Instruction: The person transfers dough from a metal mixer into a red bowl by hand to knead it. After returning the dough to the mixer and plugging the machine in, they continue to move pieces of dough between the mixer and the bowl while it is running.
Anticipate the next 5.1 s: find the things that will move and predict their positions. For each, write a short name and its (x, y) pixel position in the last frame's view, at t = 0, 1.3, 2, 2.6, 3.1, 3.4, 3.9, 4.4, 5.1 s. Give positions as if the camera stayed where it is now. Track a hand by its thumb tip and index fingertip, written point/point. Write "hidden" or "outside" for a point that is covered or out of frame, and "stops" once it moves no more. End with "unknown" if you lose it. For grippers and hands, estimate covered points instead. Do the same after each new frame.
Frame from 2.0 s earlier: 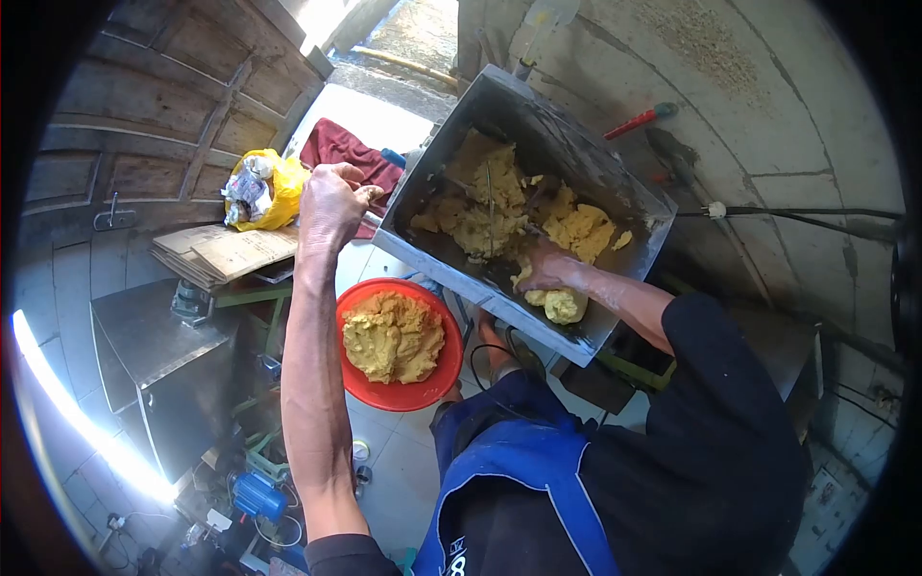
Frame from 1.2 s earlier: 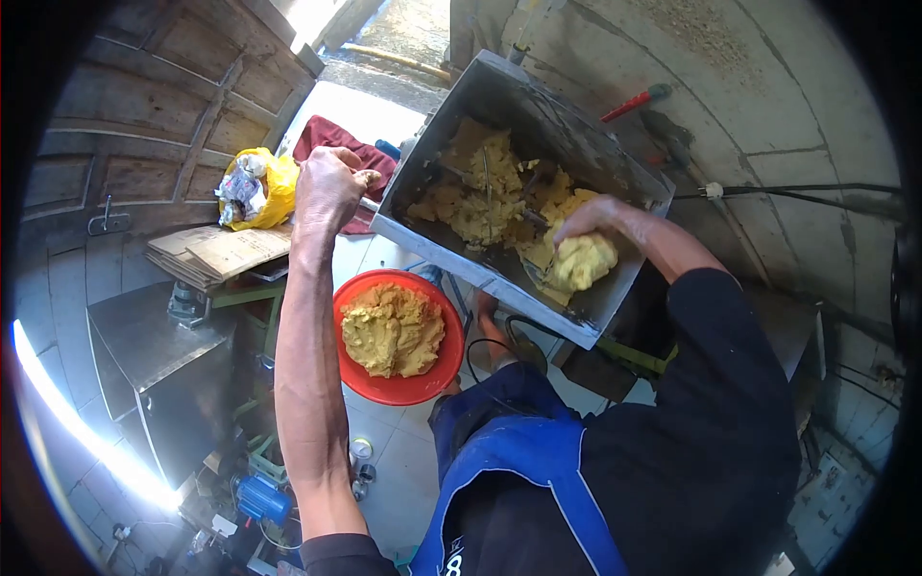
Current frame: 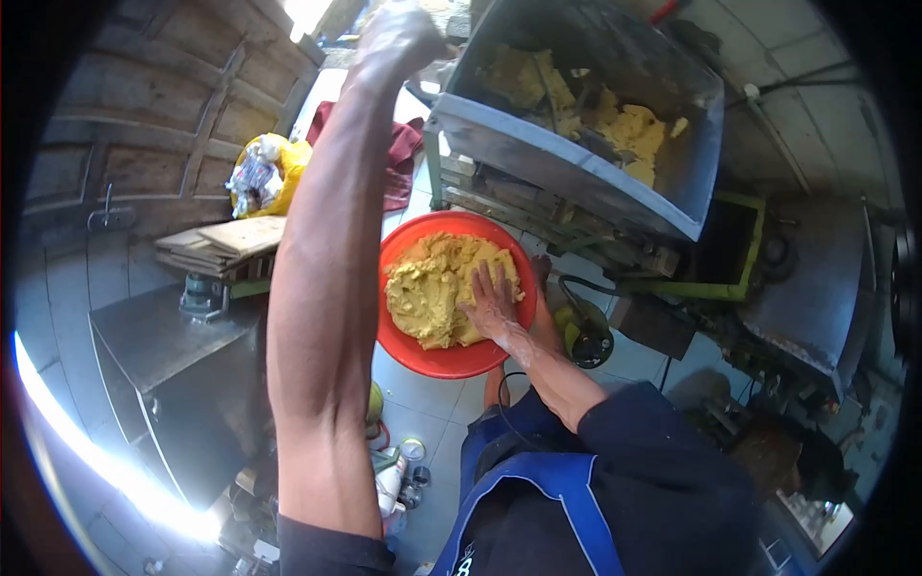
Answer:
white power plug on black cord: (751, 91) (751, 91) (751, 91) (768, 81) hidden hidden hidden hidden hidden
metal mixer tub with handle: (588, 115) (614, 85) (607, 92) (623, 89) (607, 95) (608, 95) (605, 95) (606, 95) (612, 91)
left hand: (438, 42)/(418, 40) (439, 49)/(413, 43) (425, 53)/(399, 53) (458, 38)/(433, 35) (429, 56)/(408, 52) (424, 55)/(405, 47) (424, 58)/(404, 49) (426, 51)/(398, 63) (433, 48)/(410, 49)
right hand: (465, 308)/(478, 270) (737, 81)/(730, 80) (654, 123)/(670, 126) (759, 95)/(756, 87) unknown

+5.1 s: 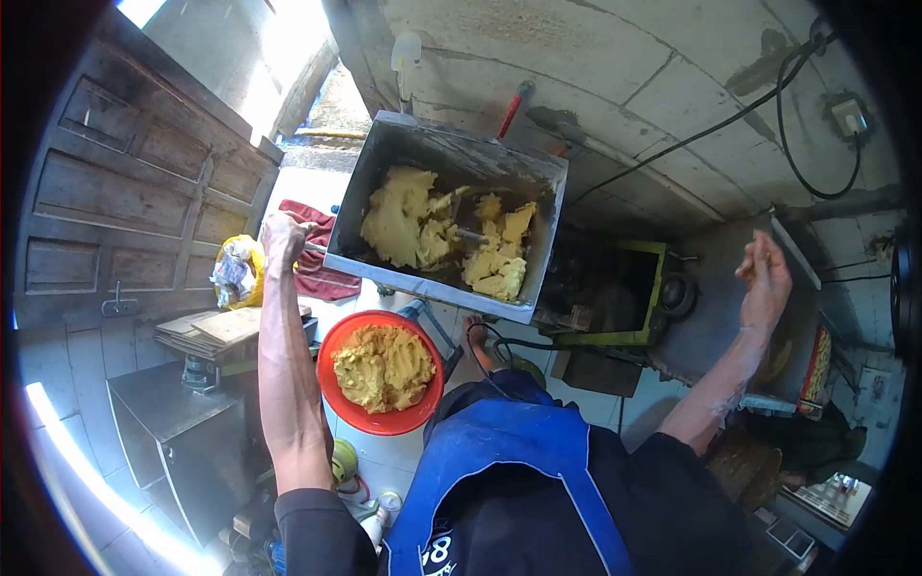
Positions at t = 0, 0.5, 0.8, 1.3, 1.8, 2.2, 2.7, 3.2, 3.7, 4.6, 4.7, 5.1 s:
right hand: (762, 241)/(757, 231) (700, 253)/(697, 246) (688, 255)/(686, 250) (670, 258)/(669, 255) (644, 256)/(643, 253) (605, 257)/(607, 254) (613, 255)/(616, 254) (614, 260)/(616, 258) (625, 266)/(628, 263) (627, 267)/(630, 265) stops

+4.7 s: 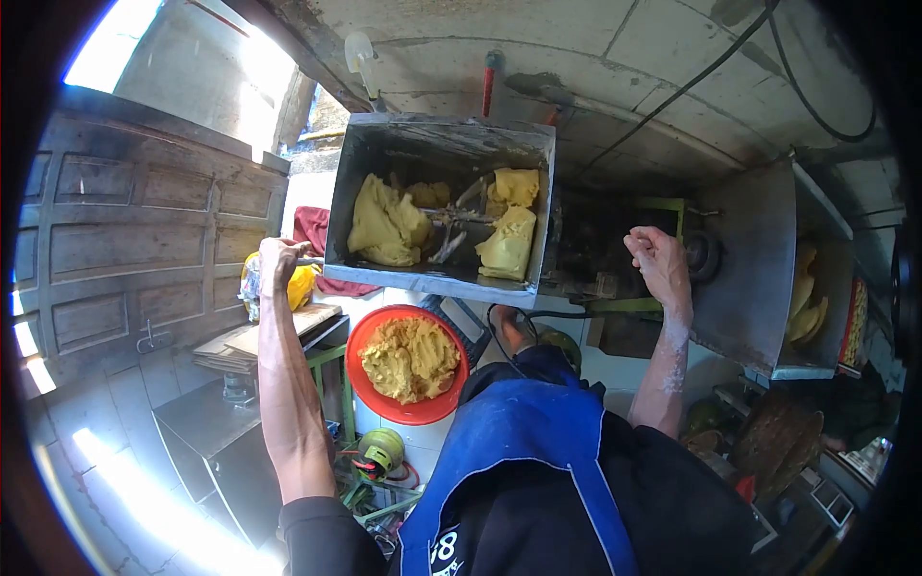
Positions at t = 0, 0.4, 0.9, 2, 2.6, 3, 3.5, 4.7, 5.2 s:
right hand: (629, 238)/(634, 234) (634, 244)/(640, 239) (630, 247)/(636, 243) (631, 247)/(637, 243) (631, 249)/(637, 244) (650, 246)/(654, 238) unknown

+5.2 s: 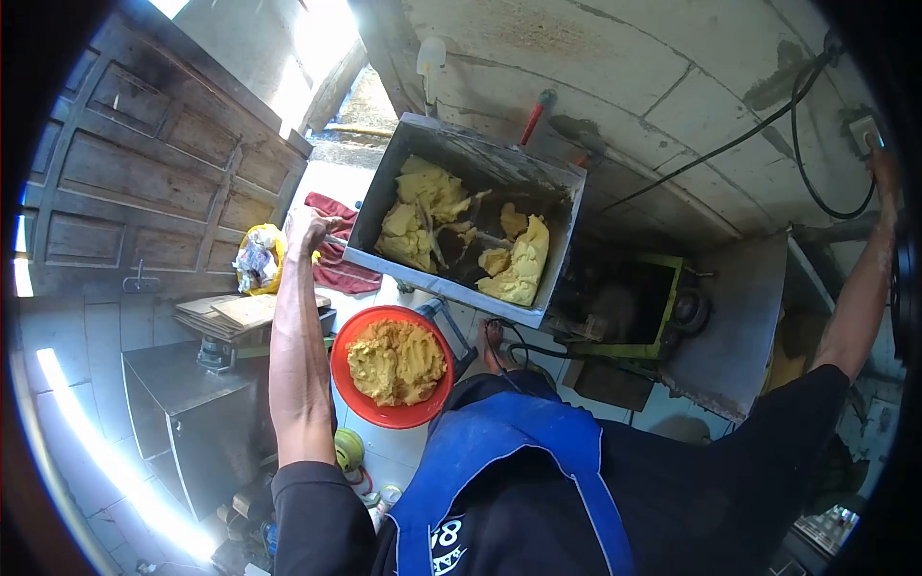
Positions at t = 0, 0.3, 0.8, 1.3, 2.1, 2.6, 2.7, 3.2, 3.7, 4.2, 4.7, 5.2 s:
white power plug on black cord: hidden (870, 137) (870, 138) (870, 140) (871, 138) (728, 236) (713, 224) (626, 163) stops
metal mixer tub with handle: (470, 217) (469, 217) (468, 219) (471, 219) (469, 218) (467, 218) (465, 216) (453, 213) (451, 210) (445, 205) (441, 208) (436, 224)
smooth yellow dough slab: hidden hidden hidden hidden (517, 261) (517, 261) (517, 261) (505, 270) (491, 271) (497, 268) (487, 268) (486, 216)
right hand: (867, 140)/(874, 156) (867, 140)/(870, 151) (868, 144)/(869, 152) (868, 144)/(872, 154) (867, 135)/(869, 155) (744, 198)/(748, 205) (619, 189)/(629, 185) (486, 245)/(514, 237) (458, 278)/(479, 265) (493, 280)/(497, 276) (477, 273)/(488, 274) (511, 205)/(493, 201)

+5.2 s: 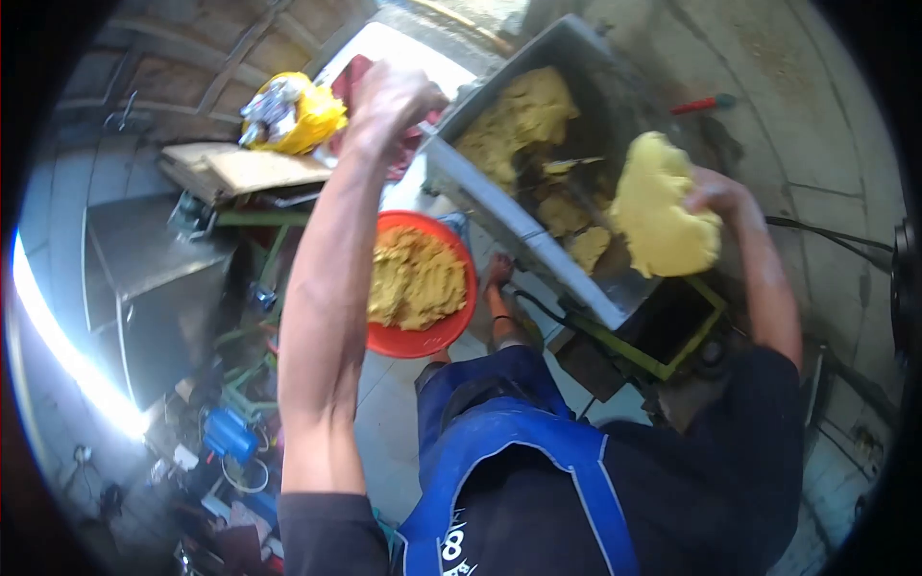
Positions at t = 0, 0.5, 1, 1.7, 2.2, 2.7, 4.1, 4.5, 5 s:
metal mixer tub with handle: (576, 170) (543, 201) (533, 194) (590, 160) (596, 154) (596, 158) (597, 154) (556, 168) (521, 212)
smooth yellow dough slab: (663, 209) (418, 320) (416, 282) hidden hidden hidden hidden hidden hidden
large yellow dough lump: (536, 107) (536, 107) (536, 107) (535, 106) (505, 131) (509, 166) (610, 221) (634, 247) (396, 315)
right hand: (689, 211)/(647, 180) (417, 305)/(417, 291) (383, 283)/(389, 252) (541, 85)/(577, 67) (503, 132)/(539, 101) (507, 121)/(503, 134) (637, 216)/(622, 195) (669, 273)/(649, 210) (388, 340)/(400, 306)

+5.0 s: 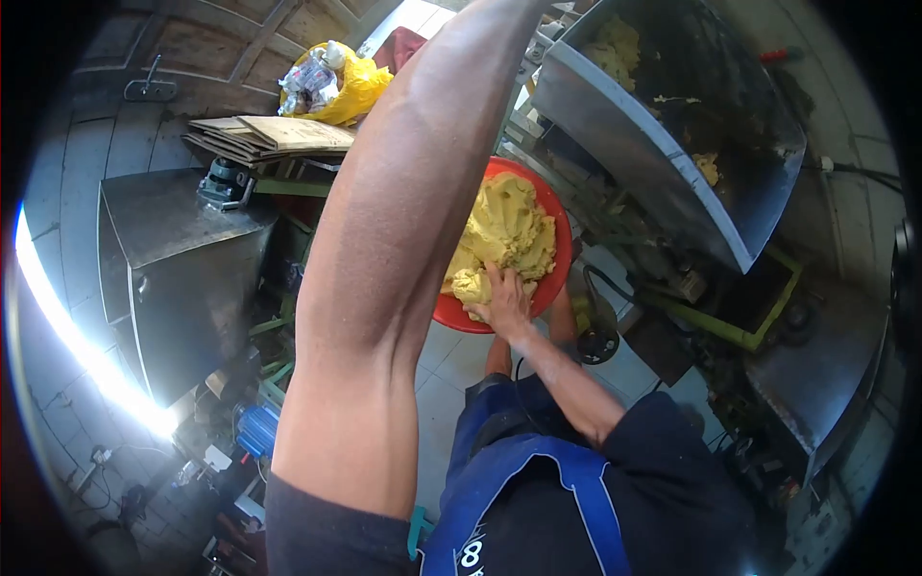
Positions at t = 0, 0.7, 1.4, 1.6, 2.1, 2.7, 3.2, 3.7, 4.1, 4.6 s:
metal mixer tub with handle: (670, 122) (706, 104) (718, 82) (719, 79) (722, 68) (724, 69) (715, 79) (708, 90) (702, 99) (694, 110)
large yellow dough lump: (475, 282) (507, 284) hidden hidden hidden hidden hidden hidden hidden hidden
small ragged yellow dough lump: (612, 71) (612, 71) (601, 103) (631, 82) (612, 99) (652, 150) (687, 154) (620, 233) (457, 266) (455, 254)
left hand: (589, 1)/outside (583, 3)/outside outside outside outside outside outside unknown
right hand: (474, 308)/(489, 266) (496, 310)/(498, 292) (562, 80)/(575, 73) (607, 58)/(615, 71) (577, 87)/(546, 71) (642, 109)/(646, 123) (673, 144)/(676, 142) (627, 269)/(620, 195) (430, 290)/(425, 256) (443, 293)/(446, 282)

